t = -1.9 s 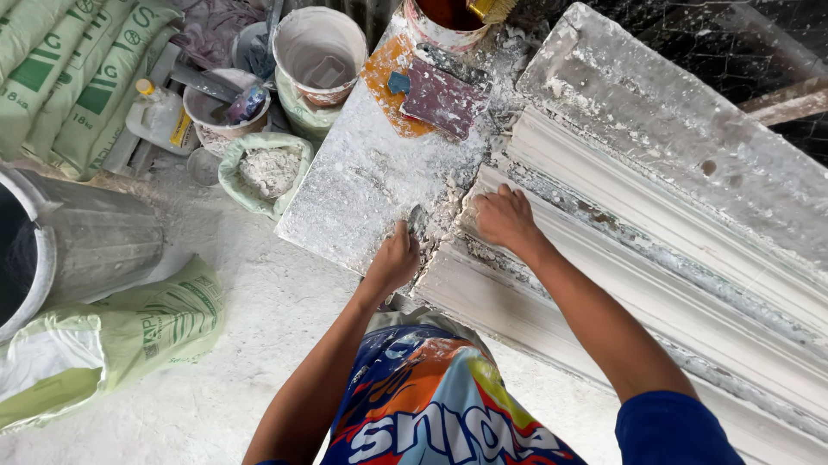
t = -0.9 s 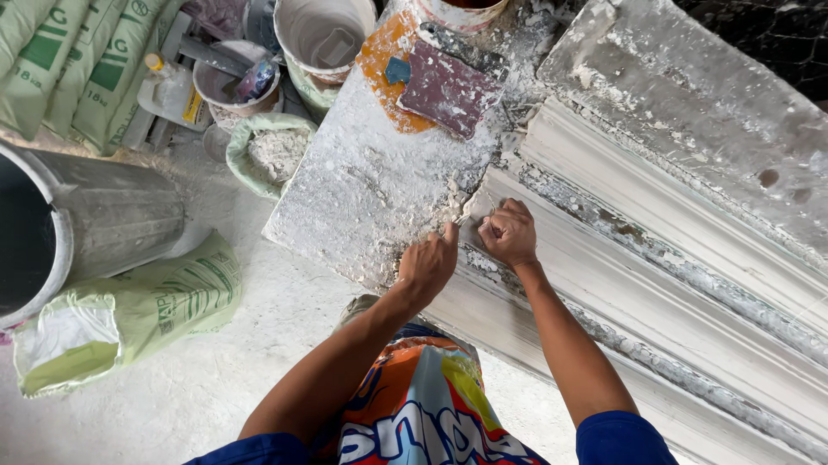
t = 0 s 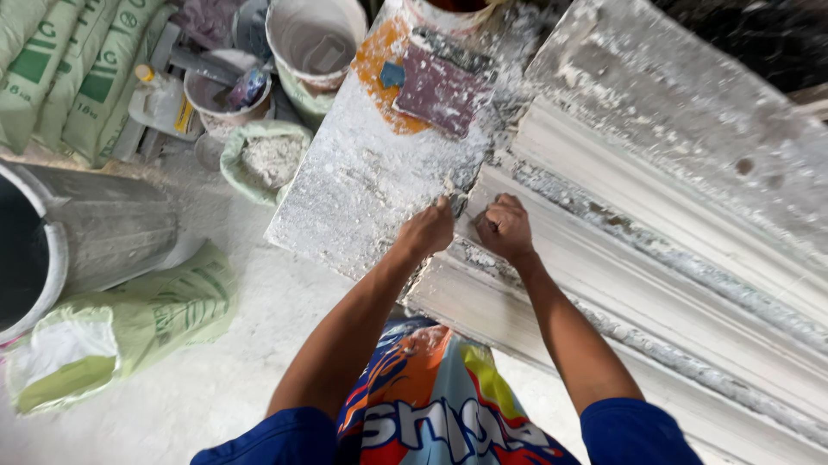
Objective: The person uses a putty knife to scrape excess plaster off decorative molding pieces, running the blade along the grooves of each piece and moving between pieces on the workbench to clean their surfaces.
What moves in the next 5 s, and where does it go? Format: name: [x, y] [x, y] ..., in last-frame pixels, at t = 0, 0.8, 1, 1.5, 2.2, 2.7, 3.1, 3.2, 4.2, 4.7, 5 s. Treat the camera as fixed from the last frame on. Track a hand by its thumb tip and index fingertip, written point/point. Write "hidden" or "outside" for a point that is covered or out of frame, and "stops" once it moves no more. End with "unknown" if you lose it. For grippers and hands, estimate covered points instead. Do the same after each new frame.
putty knife with purple handle: [454, 207] [464, 197] [465, 187] [463, 194] [461, 165] [459, 143] [526, 227] [541, 226] [532, 208] [502, 230] [522, 264]
left hand: [446, 216]/[446, 209] [462, 211]/[456, 209] [460, 187]/[459, 187] [445, 211]/[446, 207] [470, 207]/[466, 193] [461, 162]/[455, 151] [513, 228]/[498, 208] [506, 236]/[496, 206] [500, 219]/[499, 198] [520, 248]/[515, 242] [516, 286]/[514, 275]
right hand: [483, 218]/[496, 228] [480, 207]/[487, 208] [482, 203]/[489, 201] [480, 207]/[488, 179] [482, 206]/[488, 182] [491, 196]/[488, 181] [539, 257]/[539, 223] [550, 248]/[547, 222] [547, 227]/[536, 199] [511, 284]/[517, 235] [558, 322]/[562, 304]

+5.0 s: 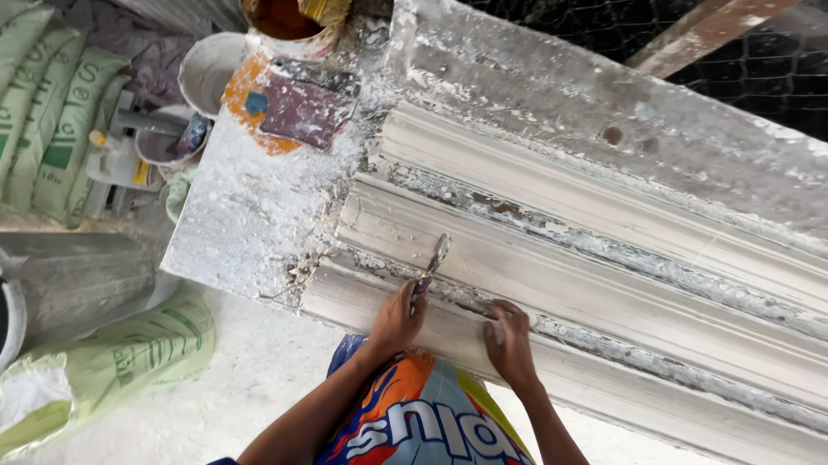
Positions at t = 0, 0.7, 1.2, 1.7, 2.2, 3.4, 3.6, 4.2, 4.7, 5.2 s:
putty knife with purple handle: [428, 271] [354, 170] [362, 175] [391, 163] [393, 158] hidden hidden [383, 152] [390, 161] [390, 150]
left hand: [425, 295]/[422, 283] [359, 187]/[347, 172] [361, 193]/[356, 177] [386, 186]/[385, 168] [394, 170]/[392, 165] [391, 160]/[391, 153] [399, 131]/[397, 129] [381, 181]/[379, 163] [378, 180]/[379, 172] [385, 166]/[384, 161]
right hand: [484, 324]/[486, 305] [403, 150]/[401, 131] [373, 120]/[375, 127] [407, 124]/[419, 128] [418, 134]/[422, 131] [418, 152]/[416, 152] [416, 157]/[419, 157] [423, 146]/[429, 149] [418, 136]/[423, 138] [413, 140]/[417, 142]

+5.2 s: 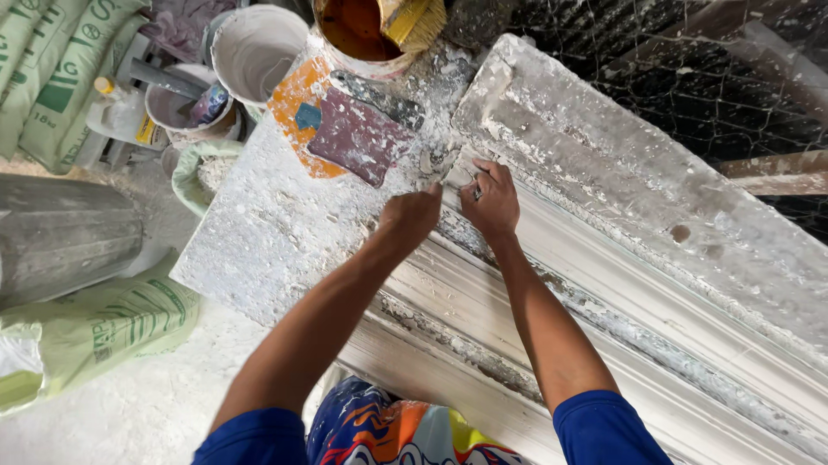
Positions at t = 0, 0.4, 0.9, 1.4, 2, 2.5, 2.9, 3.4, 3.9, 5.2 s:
putty knife with purple handle: [440, 185] [433, 172] [470, 287] [488, 315] [532, 240] [565, 223] [519, 197] [493, 179] [477, 278] [526, 199]
left hand: [431, 201]/[430, 194] [419, 192]/[423, 179] [470, 289]/[473, 291] [489, 344]/[489, 327] [511, 255]/[513, 225] [540, 221]/[540, 213] [493, 200]/[492, 195] [470, 179]/[481, 162] [481, 301]/[480, 293] [530, 210]/[529, 200]
right hand: [469, 184]/[474, 188] [478, 199]/[491, 172] [474, 332]/[482, 314] [494, 344]/[505, 317] [538, 266]/[541, 237] [573, 242]/[564, 215] [531, 217]/[522, 192] [505, 202]/[495, 178] [516, 338]/[522, 311] [614, 341]/[645, 328]

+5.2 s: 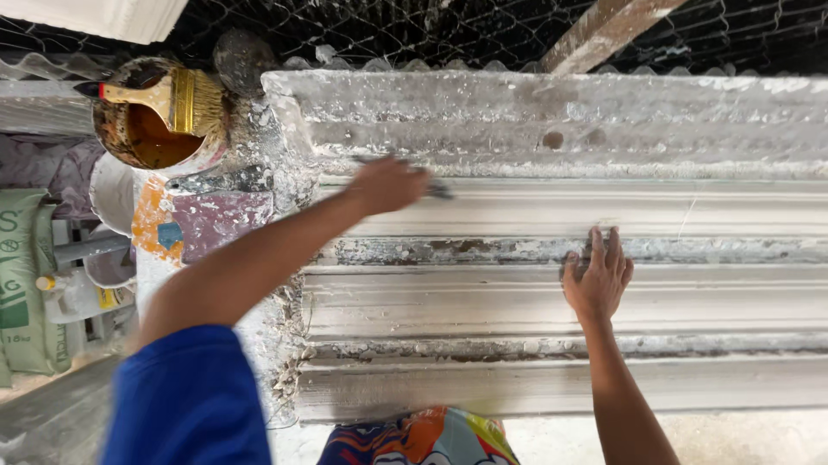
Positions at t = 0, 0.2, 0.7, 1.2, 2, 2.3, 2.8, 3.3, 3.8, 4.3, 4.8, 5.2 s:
putty knife with purple handle: [411, 181] [440, 175] [486, 177] [400, 177] [600, 165] [744, 161] outside outside outside outside outside outside
left hand: [420, 188]/[416, 179] [452, 180]/[441, 183] [498, 183]/[488, 180] [410, 186]/[412, 175] [615, 181]/[611, 173] [755, 175]/[746, 169] outside outside outside outside outside outside
right hand: [574, 255]/[595, 229] [575, 255]/[595, 227] [566, 251]/[591, 225] [550, 251]/[579, 225] [770, 256]/[793, 235] [766, 261]/[781, 237] outside outside outside outside outside outside

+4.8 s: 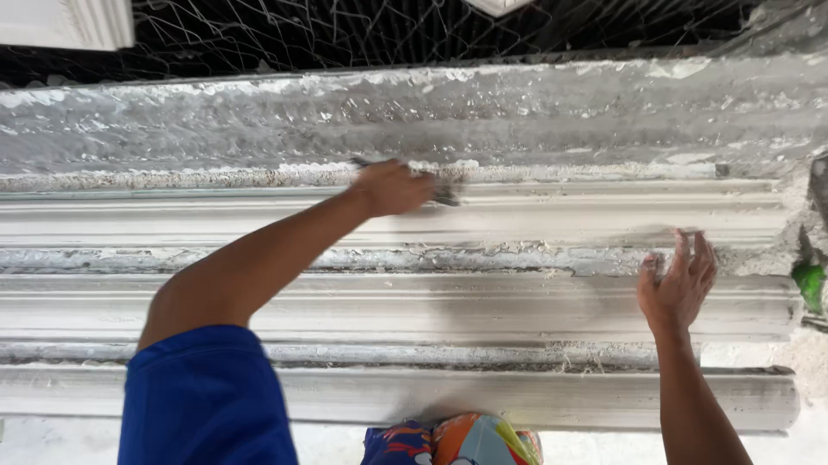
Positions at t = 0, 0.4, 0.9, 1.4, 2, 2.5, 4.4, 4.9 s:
putty knife with purple handle: [409, 182] [358, 189] [397, 186] [426, 189] [484, 178] [541, 176] [640, 191] [614, 279]
left hand: [410, 201]/[421, 188] [378, 205]/[392, 187] [425, 201]/[417, 184] [460, 204]/[461, 188] [487, 190]/[484, 185] [555, 185]/[545, 181] [644, 202]/[651, 182] [607, 273]/[617, 279]
right hand: [650, 255]/[678, 232] [646, 253]/[675, 233] [649, 255]/[678, 233] [645, 259]/[675, 236] [644, 256]/[675, 231] [639, 256]/[673, 231] [598, 242]/[636, 214] [618, 310]/[621, 277]

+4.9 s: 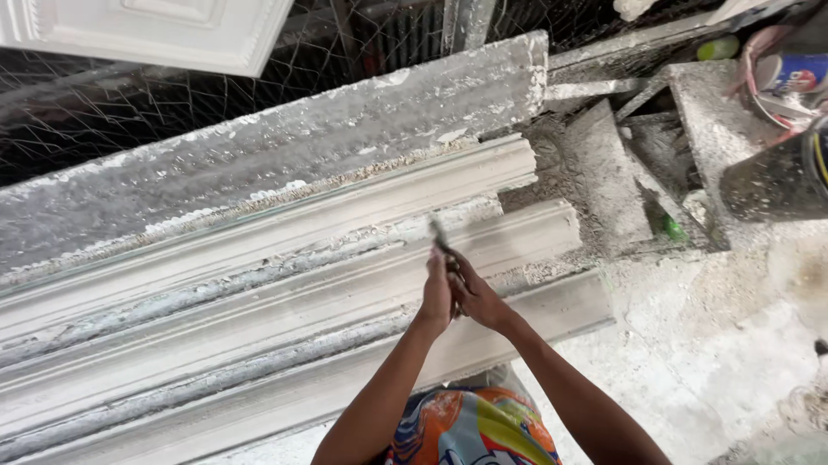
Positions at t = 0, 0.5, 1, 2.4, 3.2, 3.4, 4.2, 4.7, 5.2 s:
putty knife with purple handle: [445, 251] [576, 216] [549, 208] [535, 171] [531, 159] [547, 164] [588, 279] [580, 255] [597, 246]
left hand: [430, 245]/[452, 251] [469, 198]/[448, 177] [458, 215]/[442, 191] stops
right hand: [456, 274]/[453, 248] [585, 227]/[581, 222] [559, 220]/[552, 209] [549, 179]/[545, 181] [539, 165]/[538, 168] [558, 177]/[556, 177] [604, 291]/[598, 279] [594, 272]/[589, 261] [610, 256]/[605, 246]

